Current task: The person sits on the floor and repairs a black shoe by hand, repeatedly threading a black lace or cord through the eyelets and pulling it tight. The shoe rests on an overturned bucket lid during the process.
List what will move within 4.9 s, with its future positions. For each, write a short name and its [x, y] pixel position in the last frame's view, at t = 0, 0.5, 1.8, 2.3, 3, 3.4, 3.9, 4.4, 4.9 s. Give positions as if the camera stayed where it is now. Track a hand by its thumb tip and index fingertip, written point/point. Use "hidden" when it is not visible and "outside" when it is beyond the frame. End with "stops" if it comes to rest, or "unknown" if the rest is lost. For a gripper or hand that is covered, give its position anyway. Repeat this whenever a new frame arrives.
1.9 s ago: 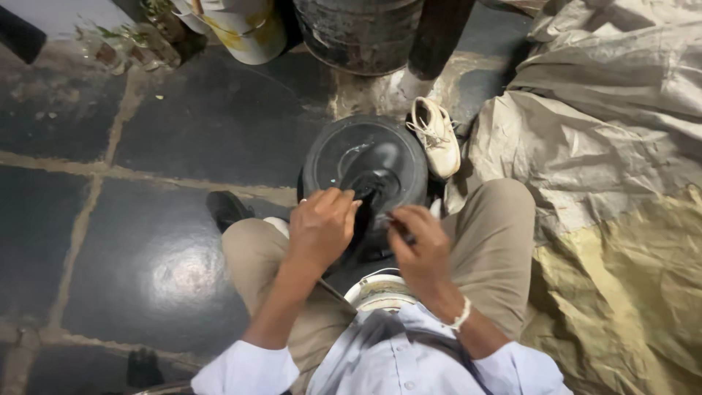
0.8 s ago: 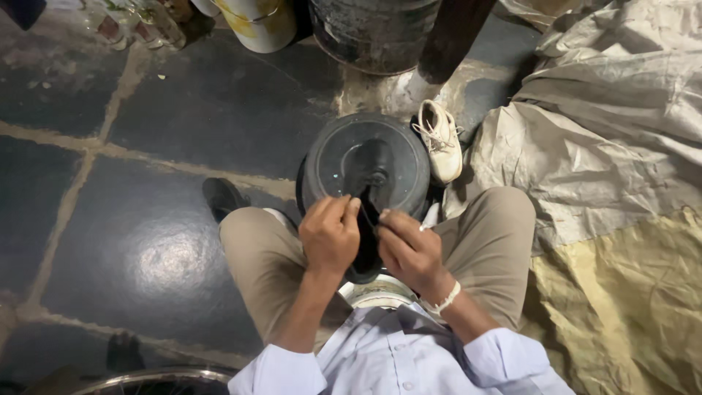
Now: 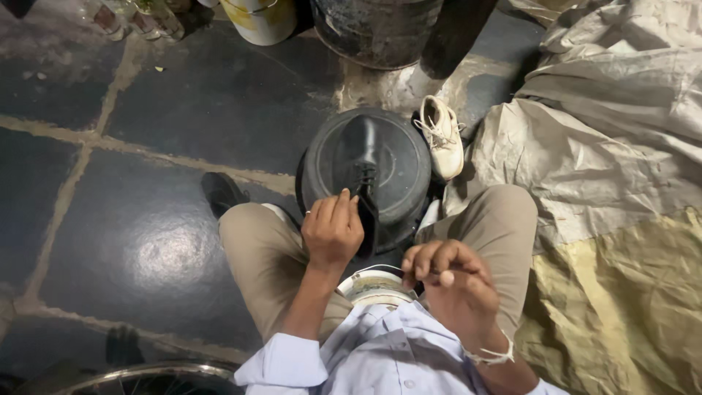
black leather shoe: [363, 181] [362, 191] [358, 202] [357, 201] [360, 160] [361, 161] [364, 163] [377, 170] [383, 184]
black shoelace: [387, 236] [373, 221] [373, 232] [374, 234] [371, 207] [371, 208] [371, 209] [378, 178] [381, 190]
left hand: [353, 195]/[346, 189] [354, 193]/[349, 189] [358, 217]/[357, 219] [347, 206]/[358, 205] [340, 178]/[348, 183] [345, 178]/[350, 184] [344, 180]/[350, 183] [354, 182]/[361, 186] [363, 190]/[368, 193]
right hand: [458, 279]/[442, 279] [399, 254]/[398, 255] [389, 236]/[388, 234] [387, 242]/[385, 244] [386, 240]/[384, 245] [385, 240]/[383, 241] [380, 246]/[383, 243] [407, 194]/[430, 177] [396, 182]/[443, 161]

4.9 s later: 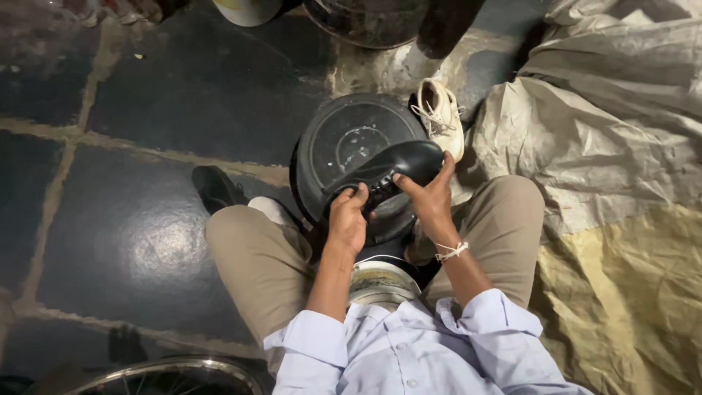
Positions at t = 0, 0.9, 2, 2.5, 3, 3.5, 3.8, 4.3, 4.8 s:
left hand: [362, 186]/[368, 189] [361, 185]/[365, 193] [351, 186]/[357, 190] [349, 187]/[355, 189] [349, 189]/[351, 190] [351, 190]/[352, 192] [348, 189]/[353, 189] [350, 190]/[353, 189] [350, 190]/[349, 194]
right hand: [398, 177]/[448, 153] [398, 181]/[450, 160] [417, 184]/[423, 173] [414, 191]/[424, 185] [380, 227]/[387, 188] [384, 222]/[383, 179] [387, 229]/[380, 189] [389, 233]/[382, 190] [387, 224]/[382, 190]

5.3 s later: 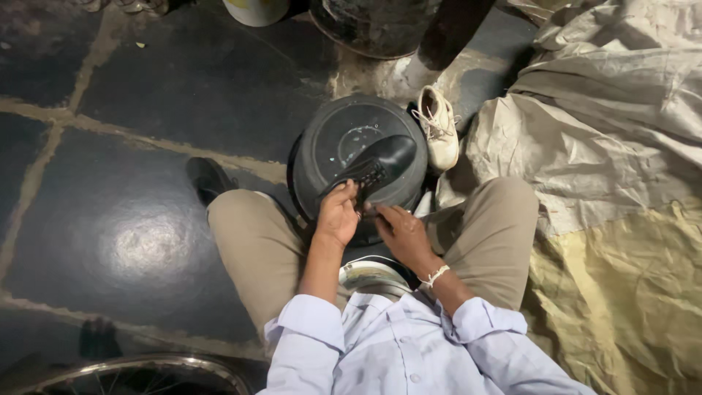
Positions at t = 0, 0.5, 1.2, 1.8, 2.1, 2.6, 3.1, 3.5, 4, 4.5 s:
black leather shoe: [366, 177] [363, 179] [359, 183] [358, 191] [357, 193] [357, 187] [357, 191] [356, 185] [363, 184] [363, 184]
black shoelace: [367, 187] [368, 194] [382, 194] [387, 189] [384, 191] [386, 188] [356, 188] [358, 189] [356, 201] [358, 205]
left hand: [350, 181]/[355, 183] [344, 177]/[361, 175] [340, 174]/[358, 173] [360, 192]/[362, 191] [322, 197]/[317, 192] [335, 192]/[334, 189] [352, 193]/[343, 187] [357, 190]/[357, 185] [346, 198]/[348, 191] [348, 200]/[348, 197]
right hand: [379, 221]/[378, 207] [373, 222]/[371, 219] [396, 207]/[391, 208] [403, 195]/[399, 196] [404, 195]/[401, 194] [410, 196]/[406, 195] [361, 162]/[355, 146] [373, 220]/[375, 208] [355, 230]/[353, 216] [360, 229]/[356, 227]

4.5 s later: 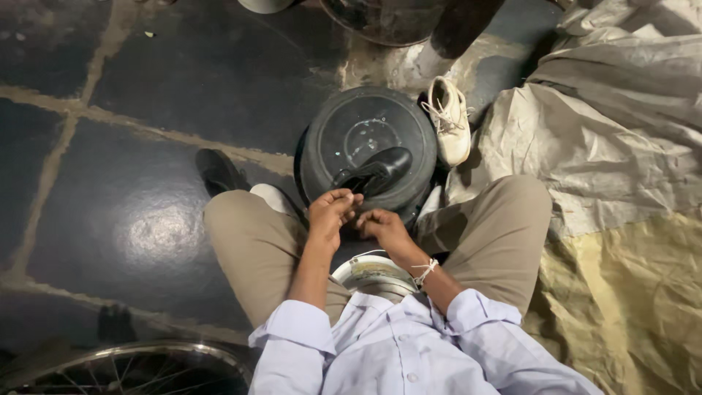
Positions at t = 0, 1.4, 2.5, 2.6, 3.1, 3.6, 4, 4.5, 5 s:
black shoelace: [360, 202] [367, 198] [372, 189] stops
left hand: [350, 197]/[349, 194] [346, 189]/[344, 187] [361, 193]/[357, 189] [364, 195]/[360, 190] [376, 199]/[371, 196] stops
right hand: [362, 227]/[358, 224] [385, 204]/[385, 201] [387, 198]/[392, 182] [388, 197]/[392, 180] [388, 198]/[393, 194] [384, 202]/[390, 197] stops

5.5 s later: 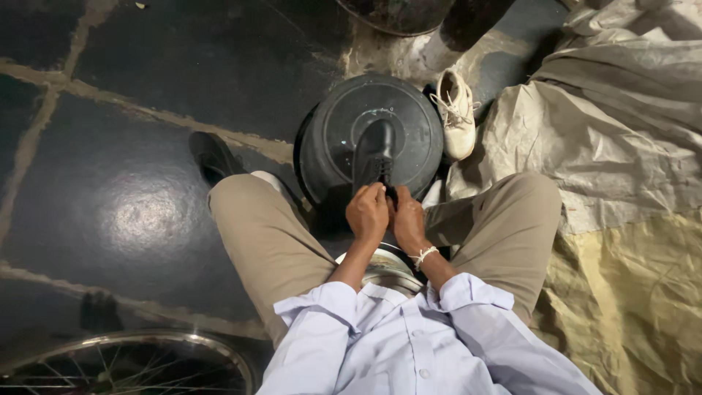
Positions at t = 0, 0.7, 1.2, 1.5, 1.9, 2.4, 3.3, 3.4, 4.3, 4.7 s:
left hand: [382, 188]/[382, 186] [380, 188]/[378, 183] [381, 189]/[378, 184] [382, 191]/[380, 190] [389, 196]/[387, 193] [386, 193]/[387, 188] [370, 191]/[368, 185] [377, 191]/[376, 184] [375, 185]/[374, 170] [376, 196]/[360, 165]
right hand: [390, 197]/[395, 197] [391, 200]/[392, 196] [392, 200]/[393, 194] [394, 201]/[393, 191] [398, 191]/[403, 189] [396, 191]/[402, 189] [388, 191]/[391, 189] [383, 190]/[389, 187] [395, 184]/[400, 176] [392, 184]/[395, 182]

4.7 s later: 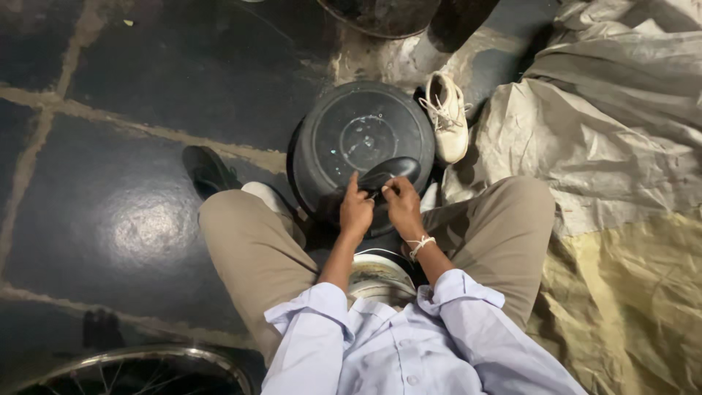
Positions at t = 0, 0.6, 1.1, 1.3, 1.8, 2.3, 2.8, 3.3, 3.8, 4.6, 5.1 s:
black shoelace: [385, 181] [381, 183] [378, 190] [378, 191] [389, 197] [399, 180] [386, 182] [376, 180] [383, 178] [381, 179] [380, 184]
left hand: [371, 200]/[354, 170] [368, 193]/[370, 189] [376, 186]/[372, 190] [375, 189]/[376, 189] [385, 208]/[384, 203] [363, 193]/[358, 177] [365, 185]/[365, 182] [364, 180]/[362, 179] [371, 178]/[369, 177] [370, 183]/[373, 182] [371, 188]/[375, 184]
right hand: [386, 188]/[389, 185] [391, 188]/[388, 183] [385, 201]/[379, 193] [390, 200]/[383, 192] [394, 177]/[389, 177] [398, 181]/[401, 172] [396, 186]/[399, 178] [384, 187]/[389, 177] [386, 188]/[388, 186] [378, 186]/[388, 175] [385, 190]/[383, 179]

